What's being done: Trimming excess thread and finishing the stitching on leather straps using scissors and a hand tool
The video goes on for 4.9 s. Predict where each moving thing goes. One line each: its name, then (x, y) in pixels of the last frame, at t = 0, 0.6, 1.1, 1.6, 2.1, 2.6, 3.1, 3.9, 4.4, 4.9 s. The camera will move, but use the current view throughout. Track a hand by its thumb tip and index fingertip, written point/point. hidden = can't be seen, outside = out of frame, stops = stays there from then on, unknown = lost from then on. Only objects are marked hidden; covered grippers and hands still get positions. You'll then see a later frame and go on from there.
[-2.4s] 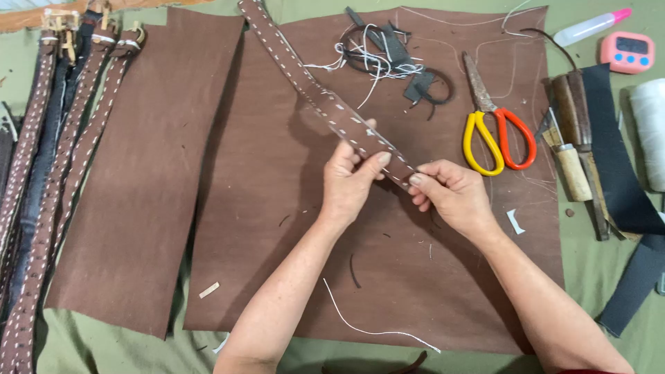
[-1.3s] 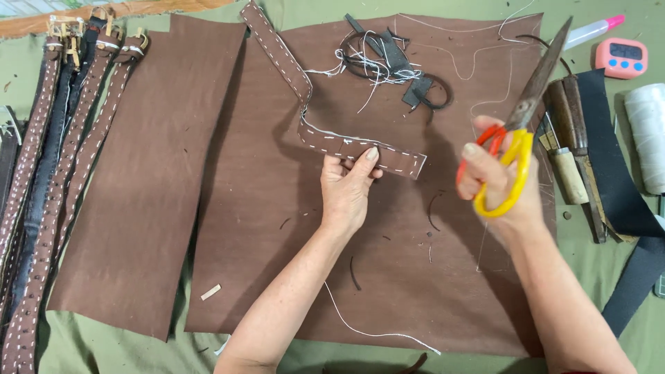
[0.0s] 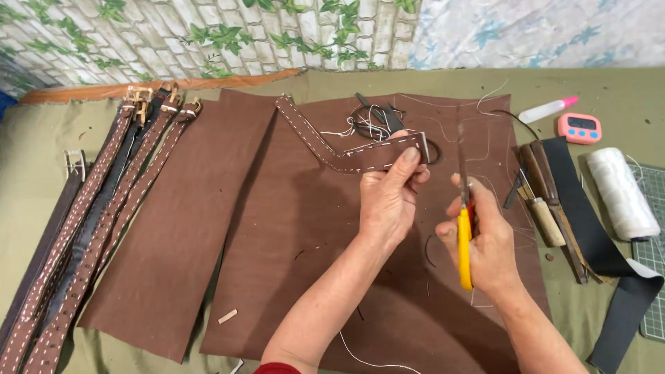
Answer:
brown leather strap with white stitching and black backing: (339, 162) (336, 166) (337, 166) (340, 167) (339, 169) (341, 169) (343, 171) (345, 173) (343, 172) (347, 175)
scissors with red and yellow handles: (465, 203) (442, 206) stops
left hand: (416, 146)/(414, 146) (413, 153)/(412, 150) (411, 159)/(407, 153) (421, 158)/(411, 151) (413, 164)/(407, 163) (421, 163)/(416, 162) (418, 160)/(413, 157) (419, 161)/(408, 153) (424, 162)/(414, 155) (428, 167)/(426, 160)
right hand: (439, 223)/(460, 180) (411, 234)/(450, 188) (408, 235)/(446, 189) (408, 232)/(447, 184) (406, 235)/(444, 185) (412, 230)/(445, 186) (411, 230)/(442, 189) (413, 233)/(439, 200) stops

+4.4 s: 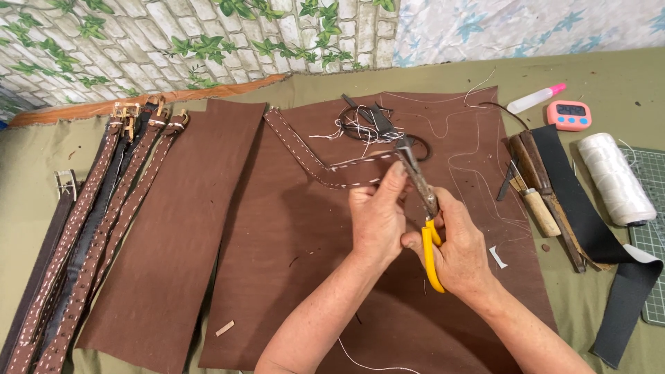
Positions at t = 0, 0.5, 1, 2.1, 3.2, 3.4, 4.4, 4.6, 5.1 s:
brown leather strap with white stitching and black backing: (327, 177) (332, 180) (331, 179) (332, 178) (335, 181) (335, 180) (364, 176) (363, 164) (370, 161)
scissors with red and yellow handles: (430, 206) (430, 205) (429, 206) (428, 203) (430, 203) (430, 202) (509, 174) (499, 174) (497, 179)
left hand: (407, 162)/(397, 155) (411, 167)/(409, 160) (410, 164)/(404, 155) (408, 165)/(406, 158) (412, 168)/(410, 160) (414, 169)/(412, 162) (443, 196)/(446, 167) (440, 190)/(432, 158) (436, 182)/(430, 156)
right hand: (400, 237)/(432, 192) (401, 232)/(429, 194) (405, 229)/(427, 198) (400, 231)/(428, 192) (406, 223)/(429, 194) (409, 223)/(429, 195) (458, 206)/(477, 173) (450, 207)/(468, 176) (452, 208)/(469, 178)

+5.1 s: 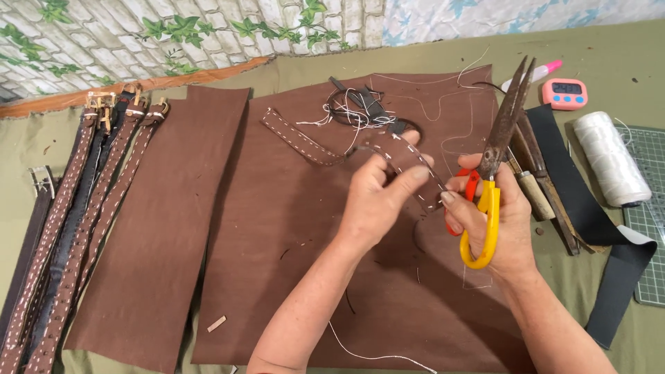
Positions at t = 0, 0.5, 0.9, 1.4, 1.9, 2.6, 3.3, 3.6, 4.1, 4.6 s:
brown leather strap with white stitching and black backing: (359, 149) (341, 125) (385, 144) (373, 138) (394, 158) (421, 250) (417, 283) (401, 295) (407, 304) (409, 302)
scissors with red and yellow handles: (490, 164) (459, 177) (471, 179) (435, 198) (478, 110) (468, 172) (492, 133) (456, 156) (500, 138) (509, 133)
left hand: (428, 170)/(421, 142) (364, 137)/(374, 117) (410, 159)/(424, 137) (375, 140)/(391, 124) (411, 159)/(422, 179) (374, 143)/(390, 127) (426, 183)/(428, 159) (401, 159)/(405, 150) (425, 185)/(426, 179) (423, 180)/(427, 175)
right hand: (445, 195)/(462, 164) (434, 200)/(446, 166) (434, 205)/(454, 171) (404, 228)/(418, 190) (447, 137)/(450, 112) (424, 217)/(433, 176) (439, 172)/(459, 138) (412, 190)/(427, 158) (443, 173)/(467, 144) (450, 166)/(473, 136)

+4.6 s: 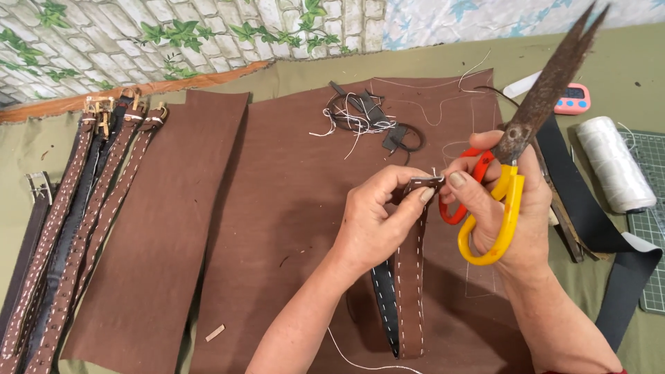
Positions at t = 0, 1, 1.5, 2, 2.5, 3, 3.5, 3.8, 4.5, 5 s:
brown leather strap with white stitching and black backing: (410, 317) (385, 319) (389, 319) (385, 319) (375, 317) (322, 311) (343, 311) (341, 312) (337, 303) (343, 308)
scissors with red and yellow handles: (512, 143) (486, 193) (513, 143) (505, 160) (480, 166) (465, 169) (481, 167) (483, 159) (485, 149) (487, 145)
left hand: (425, 191)/(429, 185) (425, 187)/(428, 184) (427, 191)/(432, 180) (424, 187)/(432, 179) (409, 176)/(416, 171) (363, 161)/(368, 163) (419, 191)/(426, 168) (422, 200)/(430, 190) (417, 194)/(417, 181) (425, 198)/(425, 187)
right hand: (452, 177)/(476, 146) (437, 203)/(462, 168) (452, 174)/(477, 147) (441, 187)/(471, 156) (435, 195)/(452, 153) (435, 206)/(450, 147) (435, 200)/(451, 162) (439, 195)/(448, 166) (439, 188)/(451, 157) (439, 185)/(453, 155)

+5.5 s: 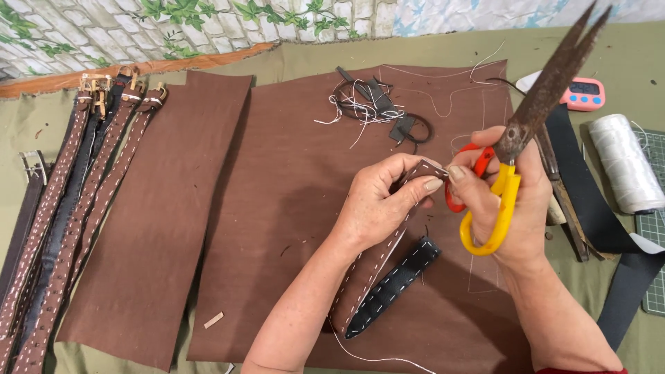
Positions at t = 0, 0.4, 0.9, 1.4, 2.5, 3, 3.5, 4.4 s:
brown leather strap with white stitching and black backing: (347, 303) (351, 305) (349, 306) (349, 305) (349, 306) (357, 306) (340, 303) (329, 294)
scissors with red and yellow handles: (512, 143) (528, 147) (511, 158) (522, 145) (518, 155) (505, 155) (470, 167) (454, 179)
left hand: (435, 182)/(439, 173) (427, 173)/(434, 164) (429, 181)/(437, 173) (434, 182)/(438, 171) (439, 182)/(438, 173) (436, 178)/(441, 167) (401, 161)/(406, 158) (387, 153)/(395, 150)
right hand: (454, 170)/(479, 145) (466, 170)/(493, 147) (452, 182)/(479, 154) (462, 170)/(486, 149) (457, 172)/(489, 148) (452, 179)/(475, 154) (431, 201)/(455, 141) (434, 234)/(449, 160)

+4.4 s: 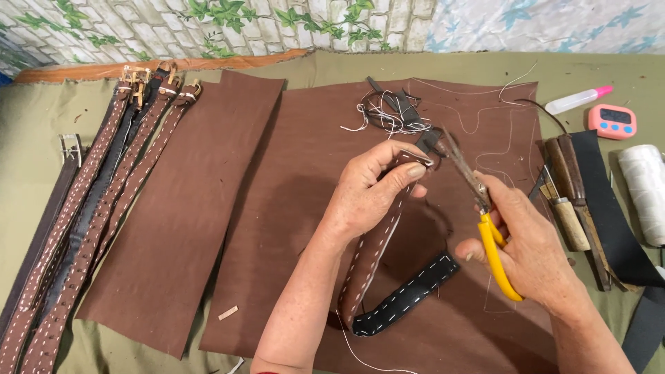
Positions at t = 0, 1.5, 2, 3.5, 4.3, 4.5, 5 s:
scissors with red and yellow handles: (481, 196) (472, 192) (476, 189) (473, 210) stops
left hand: (419, 165)/(426, 163) (411, 157)/(417, 151) (415, 163)/(419, 162) (425, 193)/(434, 191) (423, 192)/(430, 191) (421, 192)/(427, 192) (421, 195)/(427, 196)
right hand: (457, 249)/(477, 177) (448, 237)/(476, 173) (445, 233)/(483, 171) (458, 271)/(473, 195) (461, 253)/(476, 195) (462, 266)/(475, 192) (455, 258)/(470, 197)

